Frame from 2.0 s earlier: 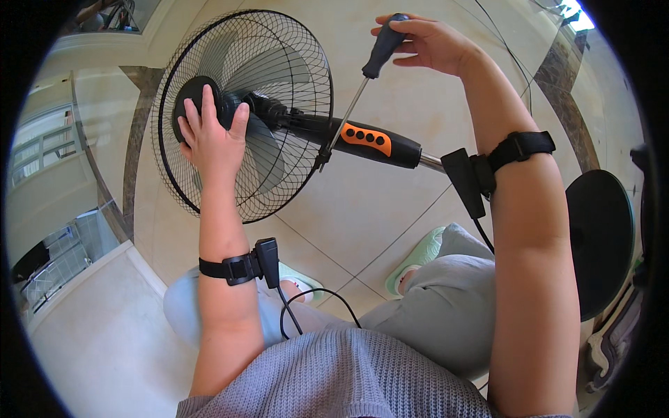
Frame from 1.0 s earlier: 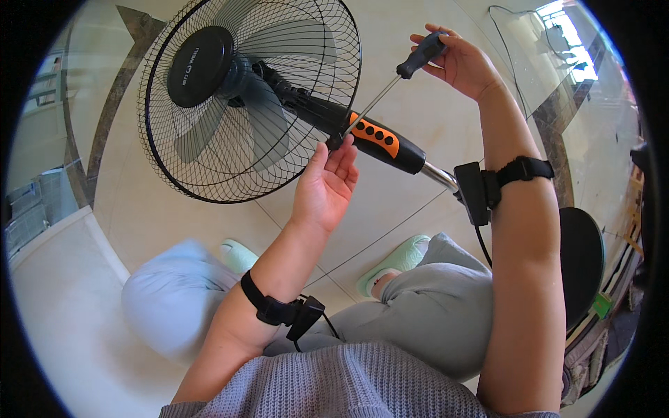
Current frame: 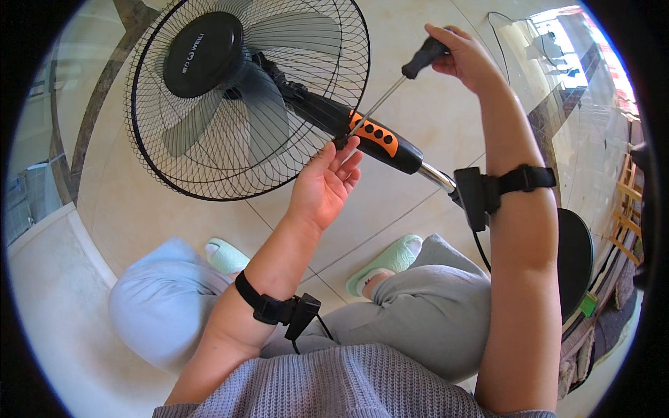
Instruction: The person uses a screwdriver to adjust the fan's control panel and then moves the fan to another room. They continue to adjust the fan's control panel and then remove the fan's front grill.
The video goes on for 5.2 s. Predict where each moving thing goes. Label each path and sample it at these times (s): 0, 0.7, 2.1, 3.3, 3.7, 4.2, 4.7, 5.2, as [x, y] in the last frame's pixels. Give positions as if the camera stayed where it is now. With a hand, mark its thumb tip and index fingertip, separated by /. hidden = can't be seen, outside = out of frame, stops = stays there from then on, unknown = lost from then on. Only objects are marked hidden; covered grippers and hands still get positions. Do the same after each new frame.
dark-handled screwdriver: [407, 74] [409, 72] [419, 76] [413, 74] [456, 70] [365, 189] [440, 107] [424, 109]
left hand: [326, 142]/[341, 142] [329, 143]/[344, 143] [351, 153]/[352, 147] [337, 166]/[333, 147] [319, 165]/[323, 156] [184, 165]/[206, 142] [154, 170]/[174, 147] [149, 137]/[159, 131]
right hand: [428, 24]/[425, 33] [447, 26]/[430, 25] [446, 31]/[425, 29] [433, 27]/[423, 29] [438, 26]/[433, 33] [357, 154]/[355, 140] [460, 56]/[447, 59] [399, 41]/[392, 50]

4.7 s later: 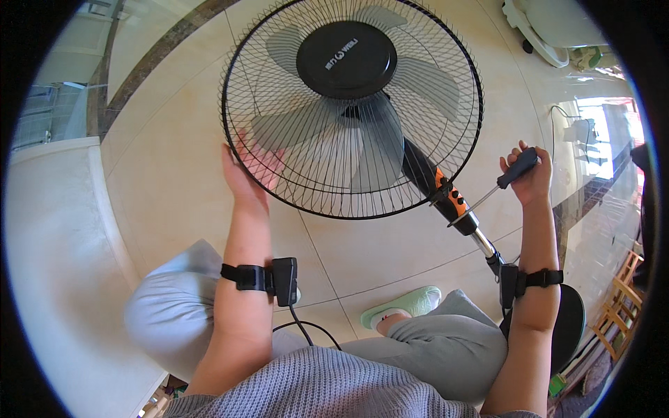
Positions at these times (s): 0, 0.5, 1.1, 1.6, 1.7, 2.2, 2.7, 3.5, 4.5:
dark-handled screwdriver: [501, 184] [492, 184] [490, 187] [509, 161] [502, 153] [482, 144] stops
left hand: [220, 143]/[247, 128] [230, 107]/[236, 105] [229, 121]/[244, 111] [410, 220]/[414, 215] [408, 199]/[418, 199] [406, 186]/[420, 184] [407, 188]/[418, 186] [406, 188]/[422, 188] [410, 191]/[424, 194]
right hand: [531, 147]/[520, 145] [495, 120]/[481, 122] [493, 126]/[485, 129] [545, 137]/[539, 140] [542, 135]/[536, 135] [528, 126]/[519, 126] [529, 124]/[517, 113] [535, 122]/[525, 118] [531, 120]/[518, 111]

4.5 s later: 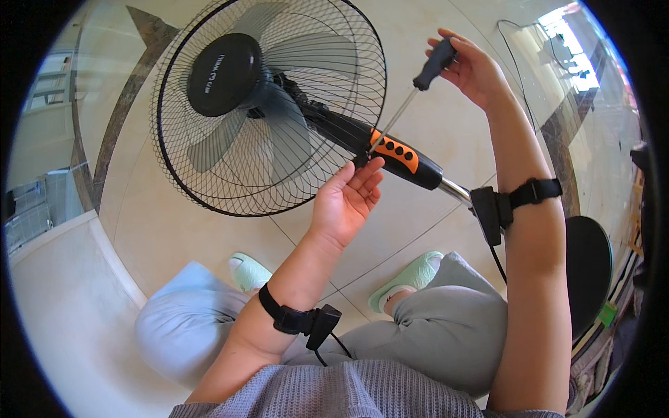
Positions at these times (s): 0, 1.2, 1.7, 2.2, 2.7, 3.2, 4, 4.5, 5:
right hand: [455, 37]/[440, 36] [457, 45]/[442, 47] [456, 40]/[441, 44] [455, 47]/[442, 50] [448, 47]/[443, 53] [445, 47]/[439, 50] [459, 36]/[442, 26] [450, 38]/[441, 40] [445, 37]/[439, 42]

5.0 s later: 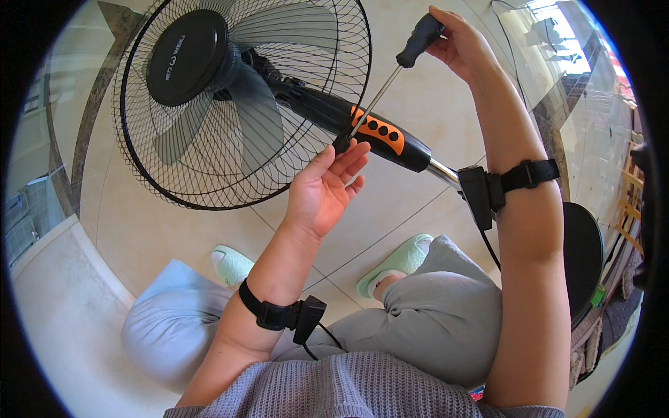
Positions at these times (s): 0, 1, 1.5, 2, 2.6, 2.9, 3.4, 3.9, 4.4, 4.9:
black pedestal fan: [295, 96] [295, 95] [294, 95] [294, 96] [294, 97] [295, 101] [293, 99] [293, 101] [294, 103] [299, 110]
dark-handled screwdriver: [402, 63] [412, 64] [405, 59] [411, 61] [419, 74] [415, 64] [419, 71] [413, 69] [550, 138] [498, 280]
left hand: [326, 146]/[350, 142] [329, 144]/[351, 140] [328, 144]/[353, 140] [327, 146]/[350, 140] [328, 144]/[349, 140] [336, 148]/[347, 139] [340, 145]/[344, 142] [339, 146]/[344, 142] [334, 144]/[334, 143] [327, 111]/[335, 114]
right hand: [435, 11]/[428, 16] [441, 13]/[431, 15] [440, 7]/[428, 12] [453, 8]/[438, 7] [445, 27]/[443, 39] [464, 20]/[445, 18] [459, 21]/[448, 24] [454, 29]/[441, 34] [533, 113]/[533, 106] [497, 255]/[515, 236]

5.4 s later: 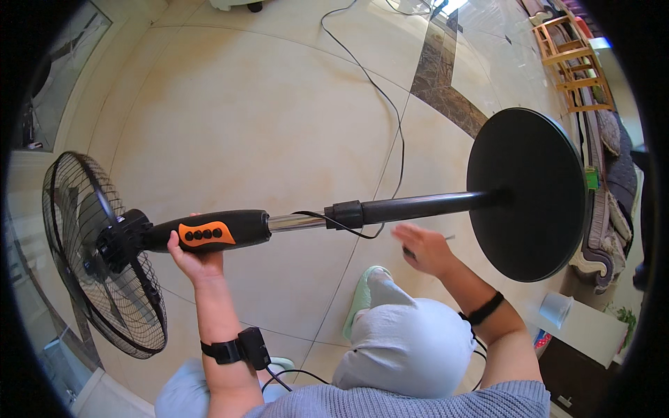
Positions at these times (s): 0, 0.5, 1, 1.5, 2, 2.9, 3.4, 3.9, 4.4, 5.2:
black pedestal fan: [162, 237] [71, 262] hidden hidden hidden hidden hidden hidden hidden hidden
dark-handled screwdriver: [424, 246] [439, 263] [593, 268] [625, 257] [626, 288] hidden hidden hidden hidden [607, 290]
black fan power cord: [397, 115] [410, 262] [490, 269] [475, 261] [512, 355] hidden hidden hidden hidden hidden
left hand: [173, 231]/[188, 217] [69, 261]/[84, 231] unknown
right hand: [409, 241]/[399, 223] [440, 270]/[442, 262] [589, 275]/[593, 269] [619, 260]/[627, 251] [620, 299]/[627, 276] unknown

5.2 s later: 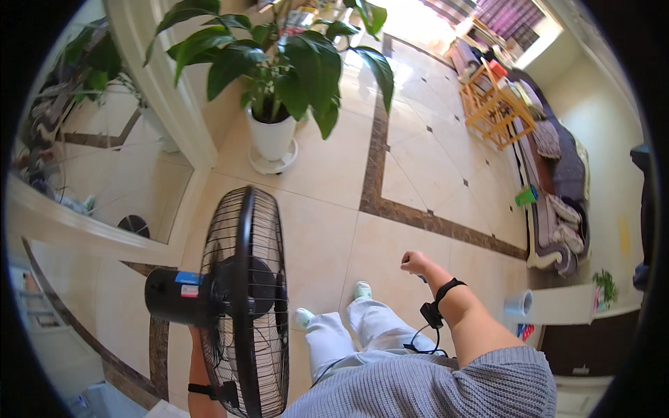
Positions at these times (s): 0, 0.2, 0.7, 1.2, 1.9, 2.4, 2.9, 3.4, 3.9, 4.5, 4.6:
dark-handled screwdriver: [422, 277] [422, 287] [465, 320] [496, 314] [522, 221] [526, 174] [502, 111] [483, 73] [455, 39] [433, 16] [430, 13]
right hand: [401, 266]/[403, 265] [405, 277]/[406, 275] [458, 305]/[459, 305] [495, 300]/[494, 300] [517, 275]/[516, 276] [522, 165]/[521, 165] [497, 104]/[495, 103] [478, 66]/[477, 66] [451, 34]/[450, 34] [430, 13]/[429, 13] [427, 11]/[425, 11]

